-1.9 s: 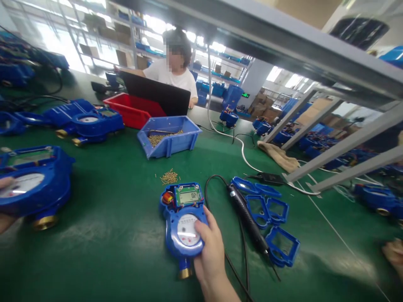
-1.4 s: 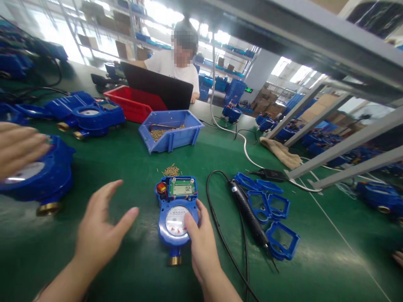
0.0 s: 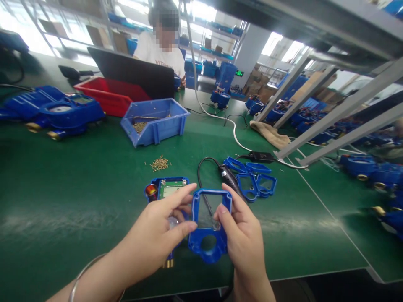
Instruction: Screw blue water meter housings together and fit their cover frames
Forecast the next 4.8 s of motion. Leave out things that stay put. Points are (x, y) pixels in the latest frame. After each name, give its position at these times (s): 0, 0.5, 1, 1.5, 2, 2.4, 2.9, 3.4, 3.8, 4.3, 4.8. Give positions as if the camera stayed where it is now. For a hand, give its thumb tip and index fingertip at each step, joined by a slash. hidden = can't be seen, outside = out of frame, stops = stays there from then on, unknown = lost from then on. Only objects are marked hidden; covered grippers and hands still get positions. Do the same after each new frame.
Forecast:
blue cover frame with clear window: (210, 224) (204, 230) (199, 233) (194, 234) (195, 233) (195, 237) (196, 238) (194, 230) stops
left hand: (194, 218)/(197, 187) (190, 205)/(194, 191) (184, 205)/(188, 204) (178, 210)/(182, 207) (179, 210)/(187, 200) (178, 215)/(180, 209) (177, 217)/(177, 207) (177, 213)/(181, 201) (177, 207)/(182, 195) (175, 207)/(180, 194) (174, 207)/(179, 197)
right hand: (220, 204)/(221, 185) (215, 208)/(216, 187) (208, 211)/(208, 189) (202, 211)/(201, 189) (204, 208)/(202, 187) (203, 212)/(200, 190) (202, 211)/(199, 189) (202, 207)/(199, 187) stops

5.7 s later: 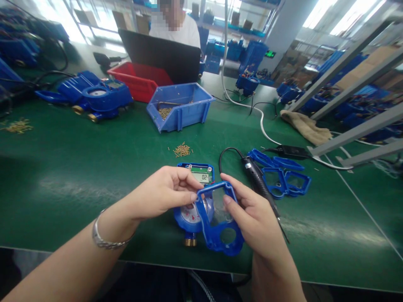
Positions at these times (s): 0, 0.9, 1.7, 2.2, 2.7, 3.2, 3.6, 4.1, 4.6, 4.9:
blue cover frame with clear window: (220, 217) (220, 219) (217, 215) (217, 212) (220, 212) (233, 218) (246, 253) (242, 246) (273, 216) (202, 169)
left hand: (202, 199)/(203, 192) (200, 202)/(208, 188) (203, 200)/(206, 182) (204, 200)/(205, 178) (215, 218)/(212, 174) (236, 222)/(228, 189) (240, 204)/(227, 215) outside/(248, 244) (180, 187)/(182, 180) (178, 166)/(182, 159)
right hand: (223, 195)/(217, 174) (226, 195)/(220, 173) (225, 193)/(221, 172) (226, 191)/(223, 171) (227, 191)/(224, 170) (243, 193)/(237, 175) (294, 237)/(283, 203) unknown

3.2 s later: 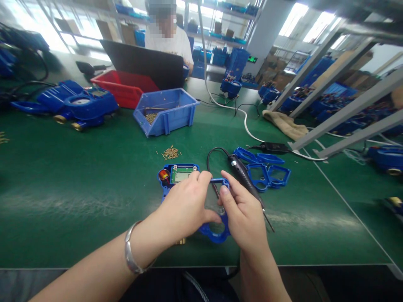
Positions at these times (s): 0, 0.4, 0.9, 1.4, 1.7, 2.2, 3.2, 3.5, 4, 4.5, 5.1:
blue water meter: (178, 183) (178, 183) (178, 183) (178, 183) (177, 197) (175, 195) (178, 196) (180, 195) (180, 196) (174, 197) (170, 203)
blue cover frame with clear window: (215, 210) (222, 237) (213, 228) (239, 199) (184, 167) (179, 173) (178, 175) (179, 175) (180, 174) (176, 224) hidden
left hand: (220, 214)/(212, 184) (217, 194)/(207, 206) (233, 279)/(221, 227) (163, 185)/(165, 178) (164, 167)/(168, 161) (152, 165)/(170, 163) (175, 177)/(170, 166) (175, 178)/(171, 166) (176, 177)/(178, 171) (161, 209)/(163, 179) (157, 195)/(171, 200)
right hand: (222, 185)/(218, 171) (260, 216)/(249, 188) unknown

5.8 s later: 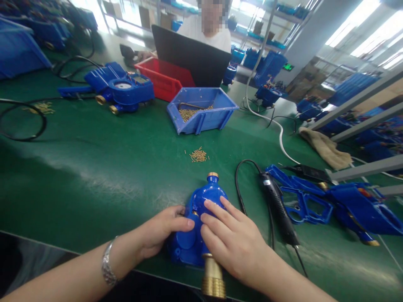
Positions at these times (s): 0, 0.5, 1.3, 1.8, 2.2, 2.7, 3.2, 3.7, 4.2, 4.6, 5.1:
blue water meter: (203, 226) (201, 221) (173, 185) (175, 186) (176, 187) (175, 186) (174, 185) (174, 185) (175, 185) (174, 185) (179, 186)
left hand: (198, 224)/(203, 215) (197, 223)/(200, 213) (166, 183)/(170, 183) (166, 181)/(174, 180) (166, 183)/(175, 180) (165, 180)/(174, 181) (165, 181)/(175, 181) (167, 180)/(174, 182) (167, 182)/(175, 180) (168, 182)/(171, 184) (174, 181)/(180, 188)
right hand: (206, 238)/(201, 234) (209, 229)/(202, 224) (208, 153)/(210, 151) (195, 173)/(195, 172) (192, 182)/(190, 185) (205, 156)/(207, 156) (197, 197)/(196, 199) (196, 207)/(190, 212) (199, 159)/(202, 158) (203, 157)/(205, 159) (178, 212)/(175, 215)

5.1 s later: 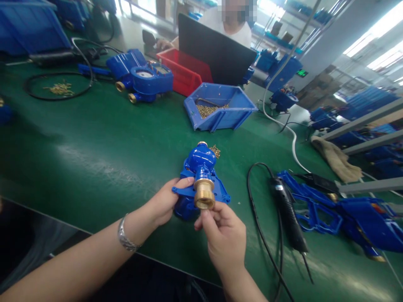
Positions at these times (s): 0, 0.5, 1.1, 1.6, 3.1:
blue water meter: (200, 183) (200, 185) (216, 206) (220, 204) (220, 210)
black electric screwdriver: (288, 213) (288, 213) (298, 208) (359, 187) (350, 176)
left hand: (196, 178)/(200, 186) (197, 179)/(202, 184) (213, 199)/(215, 200) (217, 197)/(218, 199) (220, 204)/(219, 201)
right hand: (202, 209)/(198, 212) (224, 208)/(222, 205) (292, 205)/(306, 192) (348, 182)/(379, 155) (301, 178)/(318, 156)

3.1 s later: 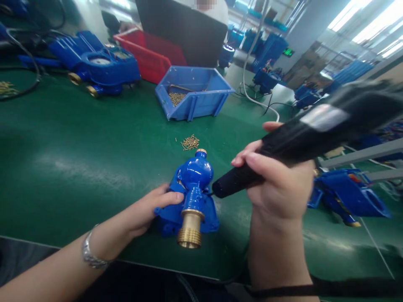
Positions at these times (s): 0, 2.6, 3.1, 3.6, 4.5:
blue water meter: (191, 198) (207, 197) (208, 193) (205, 189) (205, 191)
black electric screwdriver: (302, 141) (293, 253) hidden hidden (258, 189)
left hand: (187, 193)/(193, 189) (203, 193)/(203, 186) (203, 191)/(203, 185) (202, 192)/(204, 180) (192, 179)/(189, 176)
right hand: (257, 152)/(273, 124) (268, 274)/(254, 241) unknown

